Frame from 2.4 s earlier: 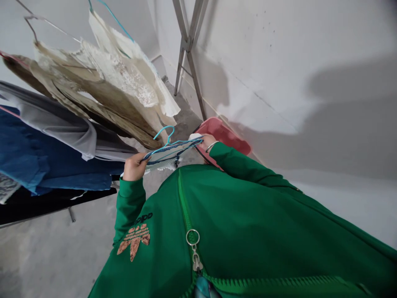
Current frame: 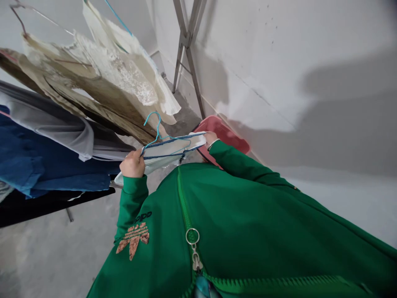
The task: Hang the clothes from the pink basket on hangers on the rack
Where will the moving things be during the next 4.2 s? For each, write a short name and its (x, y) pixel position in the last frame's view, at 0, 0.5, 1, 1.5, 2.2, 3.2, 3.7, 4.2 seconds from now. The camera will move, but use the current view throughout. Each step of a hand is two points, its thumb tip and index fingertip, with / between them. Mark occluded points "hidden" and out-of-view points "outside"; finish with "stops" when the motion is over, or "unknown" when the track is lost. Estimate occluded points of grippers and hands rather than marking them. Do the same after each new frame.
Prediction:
white top with navy trim: (167, 155) (158, 148) (169, 144) (177, 133) (225, 136) (168, 55) (164, 60) (164, 55)
turquoise hanger: (159, 138) (149, 131) (144, 116) (159, 88) (227, 68) outside outside outside
left hand: (141, 154)/(141, 151) (133, 148)/(135, 148) (133, 143)/(132, 140) (126, 132)/(125, 132) (148, 147)/(150, 145) (160, 165)/(163, 166) (164, 164)/(166, 165) (166, 166)/(168, 166)

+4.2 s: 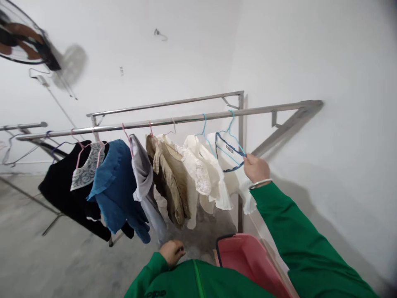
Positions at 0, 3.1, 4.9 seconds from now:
white top with navy trim: (233, 170) (235, 151) (224, 189)
turquoise hanger: (204, 132) (210, 122) (208, 128)
plain cream top: (212, 170) (243, 181) (214, 165)
cream lace top: (195, 174) (232, 171) (209, 165)
khaki garment: (171, 178) (233, 190) (205, 138)
dark pink hanger: (151, 130) (205, 124) hidden
light grey garment: (143, 182) (233, 212) hidden
light pink hanger: (127, 137) (205, 125) hidden
blue ruffled blouse: (118, 190) (224, 203) (192, 180)
light pink hanger: (99, 149) (200, 125) hidden
black top with lace collar: (84, 186) (212, 181) (184, 169)
light pink hanger: (81, 151) (198, 124) (197, 140)
purple hanger: (59, 144) (197, 120) (190, 133)
plain black garment: (57, 186) (205, 174) (178, 165)
left hand: (183, 253)/(184, 255) (210, 137)/(202, 122) (231, 214)/(229, 220)
right hand: (245, 158)/(244, 161) (232, 283)/(227, 281) (218, 215)/(226, 196)

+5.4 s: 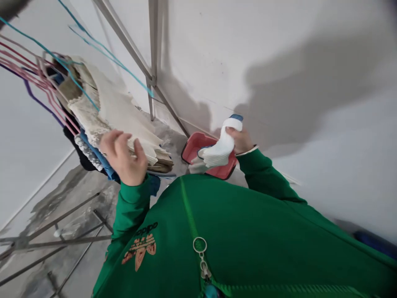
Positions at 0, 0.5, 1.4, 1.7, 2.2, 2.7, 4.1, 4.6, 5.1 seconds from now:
white top with navy trim: (220, 147) hidden hidden hidden (192, 162) (192, 162) hidden hidden hidden
turquoise hanger: (65, 66) (65, 66) (69, 93) (89, 91) stops
plain cream top: (124, 116) (124, 116) (124, 119) (156, 149) hidden hidden hidden hidden (191, 161)
cream lace top: (93, 124) (93, 124) (93, 124) (93, 124) (93, 124) (93, 124) (139, 141) (185, 144) (216, 147)
left hand: (140, 142)/(134, 135) (121, 135)/(98, 115) (155, 156)/(159, 152) (178, 166)/(187, 160) (116, 228)/(122, 204) (93, 170)/(97, 159) (166, 161)/(171, 152) (163, 169)/(166, 161) (159, 180)/(162, 170)

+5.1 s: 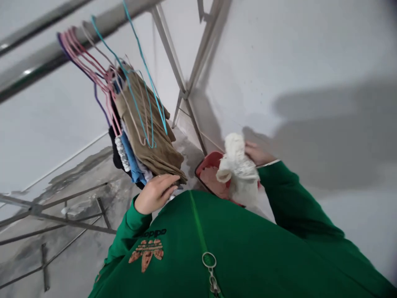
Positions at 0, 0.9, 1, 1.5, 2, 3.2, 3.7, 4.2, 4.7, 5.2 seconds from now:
turquoise hanger: (151, 83) (132, 77) (133, 76) (199, 40) (194, 45) (206, 51) stops
turquoise hanger: (133, 95) (125, 79) (124, 78) (192, 44) (184, 53) (199, 52) stops
cream lace top: (239, 170) (206, 187) stops
pale beige-pink hanger: (124, 95) (124, 88) (126, 87) (179, 36) (162, 49) (173, 43) stops
khaki garment: (149, 128) (149, 128) (149, 128) (149, 128) (149, 128) (145, 129) (144, 128) (164, 147) (141, 114) (159, 118)
dark pink hanger: (99, 66) hidden hidden hidden hidden (104, 94) (113, 108) (105, 99) (122, 96) (124, 87)
left hand: (176, 188)/(181, 179) (147, 191)/(155, 187) (147, 191)/(154, 187) (143, 187)/(149, 184) (127, 150)/(128, 137) (176, 165)/(189, 145) (165, 145)/(161, 143) (160, 140)/(164, 144) (173, 136)/(172, 140) (172, 128)/(174, 131)
right hand: (231, 150)/(228, 146) (147, 112)/(142, 105) (149, 109)/(145, 104) (202, 58)/(202, 59) (208, 79)/(213, 59) (171, 147)/(161, 136) (176, 156)/(163, 158) (184, 150)/(174, 150) (167, 151)/(176, 148) (185, 150)/(188, 154)

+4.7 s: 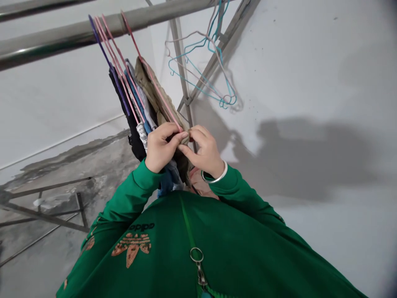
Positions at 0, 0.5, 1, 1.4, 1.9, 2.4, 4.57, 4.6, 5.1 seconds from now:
khaki garment: (161, 108) (177, 114) (194, 117) (203, 114) (201, 144) (254, 168) (214, 178) (214, 178) hidden
dark pink hanger: (155, 87) (160, 79) (177, 76) (170, 72) (179, 83) (186, 91) (171, 88) stops
light grey garment: (141, 95) (141, 95) (141, 95) (141, 95) (141, 95) (141, 95) (258, 178) (251, 181) hidden
left hand: (188, 132)/(184, 136) (189, 125)/(188, 128) (199, 119)/(193, 124) (166, 98)/(173, 108) unknown
right hand: (178, 146)/(186, 145) (196, 147)/(196, 152) (214, 134)/(204, 138) (233, 124)/(216, 126) (217, 142)/(212, 140) (278, 148)/(277, 143) (260, 156)/(257, 160) (260, 156)/(257, 160) (173, 180)/(166, 163)

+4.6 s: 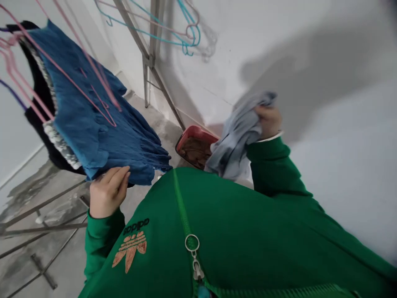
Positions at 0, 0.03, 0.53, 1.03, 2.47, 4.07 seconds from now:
light grey garment: (239, 137) (232, 142) hidden hidden hidden hidden
blue ruffled blouse: (102, 120) (102, 120) (102, 120) (100, 124) hidden (205, 144)
light pink hanger: outside outside outside (5, 67) (62, 73) (62, 73)
black top with lace collar: (61, 145) (61, 145) (61, 145) (61, 145) (61, 145) (123, 120)
light pink hanger: (25, 83) (25, 83) (25, 83) (25, 83) (14, 69) (70, 112)
left hand: (128, 176)/(132, 168) (127, 177)/(130, 169) (103, 140)/(87, 116) (110, 132)/(102, 135) (102, 134)/(77, 122) (151, 150)/(152, 143)
right hand: (238, 112)/(236, 117) (238, 112)/(236, 117) (149, 169)/(138, 152) (138, 171)/(128, 147) unknown

